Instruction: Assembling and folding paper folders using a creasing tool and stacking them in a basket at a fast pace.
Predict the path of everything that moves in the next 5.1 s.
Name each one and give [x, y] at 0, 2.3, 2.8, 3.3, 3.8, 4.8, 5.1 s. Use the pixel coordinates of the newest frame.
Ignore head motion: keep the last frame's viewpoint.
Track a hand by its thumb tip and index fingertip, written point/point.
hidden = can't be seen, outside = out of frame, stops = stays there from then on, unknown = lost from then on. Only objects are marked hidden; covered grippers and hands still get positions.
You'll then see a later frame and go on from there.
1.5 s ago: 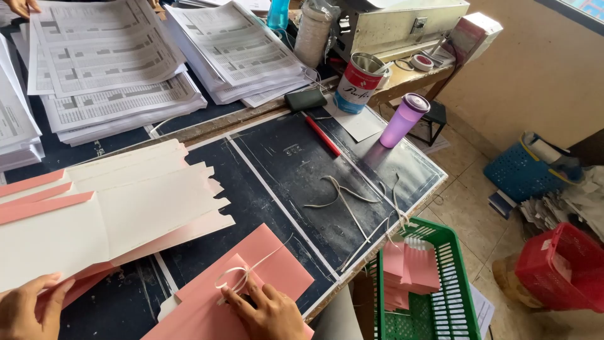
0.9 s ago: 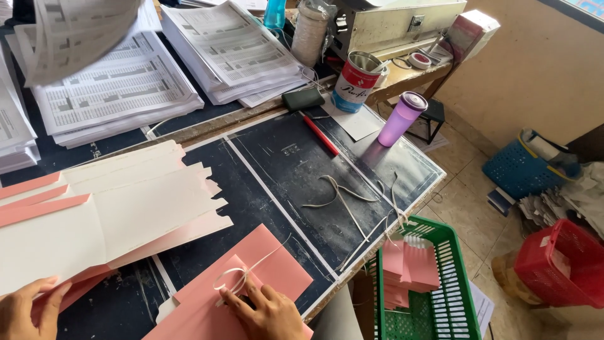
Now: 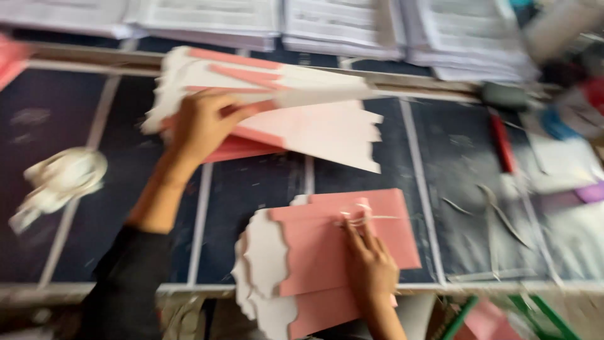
pink and white paper folder: [269, 100] [341, 236] [338, 233] [337, 234] [337, 233] [337, 233] [339, 224]
bunch of white tape backing strips: [359, 217] [391, 274] [384, 270] [384, 272] [385, 270] [385, 272] [395, 260]
left hand: [256, 107]/[247, 102] [313, 280]/[317, 241] [317, 270]/[317, 242] [313, 273]/[315, 242] [313, 274]/[315, 241] [308, 283]/[312, 240] [321, 263]/[327, 234]
right hand: [354, 245]/[347, 218] [363, 297]/[359, 272] [358, 294]/[355, 271] [355, 294]/[354, 270] [355, 293]/[355, 269] [357, 293]/[355, 269] [370, 286]/[366, 265]

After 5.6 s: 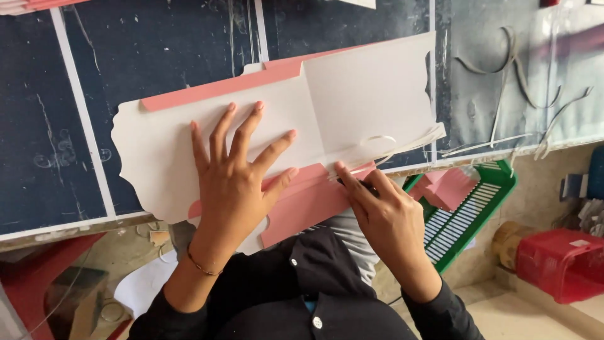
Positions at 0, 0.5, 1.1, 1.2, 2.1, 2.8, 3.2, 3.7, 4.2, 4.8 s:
pink and white paper folder: [302, 118] [315, 122] [326, 120] [300, 139] [276, 143] [305, 189] [305, 189] hidden hidden hidden
pink and white paper folder: hidden hidden hidden hidden outside [308, 120] [304, 129] [307, 127] stops
small dark-handled creasing blade: [366, 187] hidden hidden hidden hidden hidden hidden hidden [370, 186] [435, 138]
bunch of white tape backing strips: [377, 151] [376, 122] [374, 84] [374, 77] [349, 85] [469, 72] [551, 63] [399, 76] [373, 159] [427, 122]
left hand: [296, 164]/[294, 134] [265, 181]/[282, 131] [298, 175]/[270, 102] [288, 166]/[266, 109] [246, 143]/[212, 131] [274, 169]/[263, 167] [289, 170]/[288, 156] [291, 171]/[293, 142] [294, 171]/[295, 142] [254, 185]/[293, 146]

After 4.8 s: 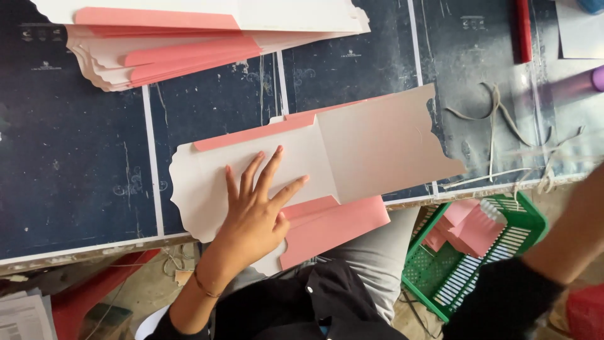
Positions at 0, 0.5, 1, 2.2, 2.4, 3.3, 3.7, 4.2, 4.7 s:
pink and white paper folder: [319, 161] [319, 162] [293, 173] [280, 178] [280, 178] hidden hidden hidden hidden
pink and white paper folder: [231, 11] [231, 11] hidden hidden [264, 91] [307, 160] [310, 154] [316, 155] [323, 156]
small dark-handled creasing blade: [430, 172] [475, 137] hidden hidden hidden hidden [374, 206] [374, 201] [358, 179]
bunch of white tape backing strips: [421, 159] [458, 133] [354, 129] [354, 133] [355, 134] [355, 105] [378, 180] [379, 179] [468, 104]
left hand: [275, 213]/[306, 180] [281, 214]/[263, 153] [273, 182]/[273, 164] unknown
right hand: [514, 165]/[489, 136] [490, 130]/[468, 119] [331, 152]/[326, 131] [327, 154]/[320, 136] [327, 156]/[319, 136] [328, 125]/[319, 106] [359, 208]/[348, 190] [365, 199]/[355, 181] [472, 131]/[456, 118]

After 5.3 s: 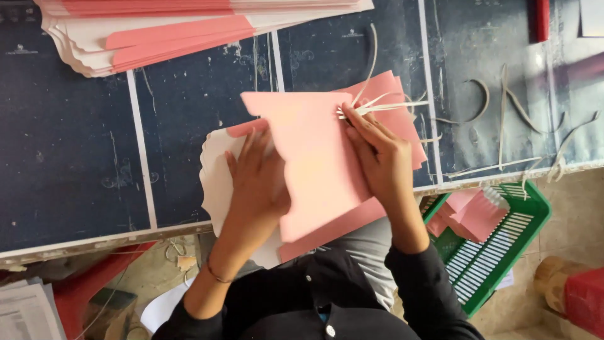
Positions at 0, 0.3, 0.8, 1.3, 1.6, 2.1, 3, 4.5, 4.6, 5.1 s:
pink and white paper folder: [307, 168] [278, 167] [273, 166] [278, 171] [290, 185] [290, 185] hidden hidden hidden hidden
pink and white paper folder: hidden hidden hidden hidden outside [277, 100] [312, 148] [322, 143] [321, 143] [313, 160]
small dark-handled creasing blade: [340, 138] [330, 124] [327, 125] [326, 125] [327, 126] [346, 129] hidden hidden hidden hidden
bunch of white tape backing strips: [376, 107] [362, 112] [360, 115] [361, 112] [367, 111] [387, 112] [383, 101] [572, 105] [499, 98] [401, 100]
left hand: [294, 188]/[285, 146] [274, 173]/[264, 180] [270, 173]/[259, 181] [264, 167]/[239, 148] [195, 28]/outside [270, 169]/[268, 157] [300, 190]/[305, 156] [277, 200]/[259, 139] [276, 200]/[259, 140] [309, 191]/[294, 138]
right hand: [352, 131]/[347, 108] [332, 132]/[328, 112] [331, 131]/[327, 109] [333, 133]/[326, 111] [335, 133]/[330, 111] [342, 143]/[340, 131] [340, 131]/[332, 116] [532, 113]/[527, 96] [476, 116]/[467, 97] [387, 136]/[382, 117]

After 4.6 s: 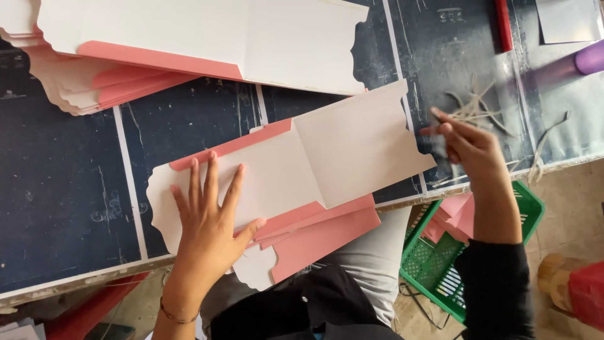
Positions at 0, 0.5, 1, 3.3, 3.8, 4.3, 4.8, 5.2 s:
pink and white paper folder: [302, 165] [297, 182] [272, 183] [331, 217] stops
pink and white paper folder: hidden hidden hidden [103, 55] [303, 174] [300, 173] [295, 170] [295, 168]
small dark-handled creasing blade: hidden hidden [305, 151] [306, 153] [323, 169] [340, 186] [358, 203] [361, 217]
bunch of white tape backing strips: [469, 111] [378, 118] [344, 135] [347, 135] [479, 103] [365, 119] [375, 162] [379, 192]
left hand: [263, 223]/[242, 167] [295, 213]/[276, 162] [255, 195]/[243, 203] [143, 57]/[167, 56] [280, 224]/[281, 226] [288, 218]/[294, 188] [289, 213]/[290, 182] [289, 213]/[290, 183]
right hand: [449, 129]/[440, 112] [369, 153]/[363, 135] [310, 157]/[304, 137] [311, 162]/[303, 141] [477, 115]/[475, 110] [320, 144]/[313, 125] [348, 203]/[335, 187] [346, 220]/[335, 200]

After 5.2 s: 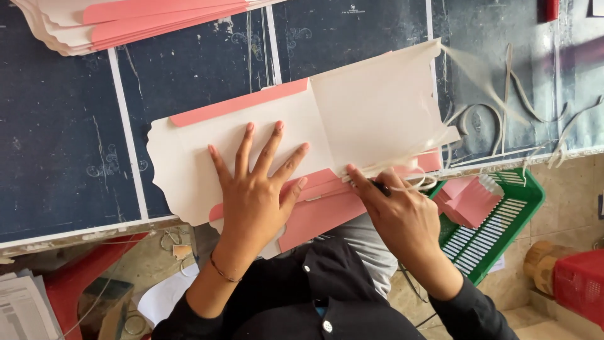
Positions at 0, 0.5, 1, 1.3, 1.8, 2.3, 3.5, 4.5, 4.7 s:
pink and white paper folder: [313, 130] [317, 129] [317, 133] [319, 129] [321, 135] [320, 132] [337, 125] [289, 153] [290, 152]
small dark-handled creasing blade: [378, 187] hidden hidden hidden [480, 164] [351, 98] [504, 80] [334, 137] [333, 137]
bunch of white tape backing strips: [401, 162] [461, 173] [520, 184] hidden hidden hidden hidden hidden hidden
left hand: [305, 177]/[308, 146] [283, 185]/[300, 141] [288, 192]/[286, 129] [286, 192]/[287, 131] [288, 189]/[286, 130] [289, 187]/[285, 129] [305, 184]/[300, 132] [275, 170]/[257, 177] [272, 170]/[256, 177]
right hand: [361, 190]/[353, 168] [603, 90]/[595, 73] [536, 178]/[541, 157] [456, 190]/[458, 202] [446, 165]/[446, 155] [366, 89]/[359, 86] [473, 97]/[468, 83] [345, 139]/[343, 103] [343, 136]/[343, 103]

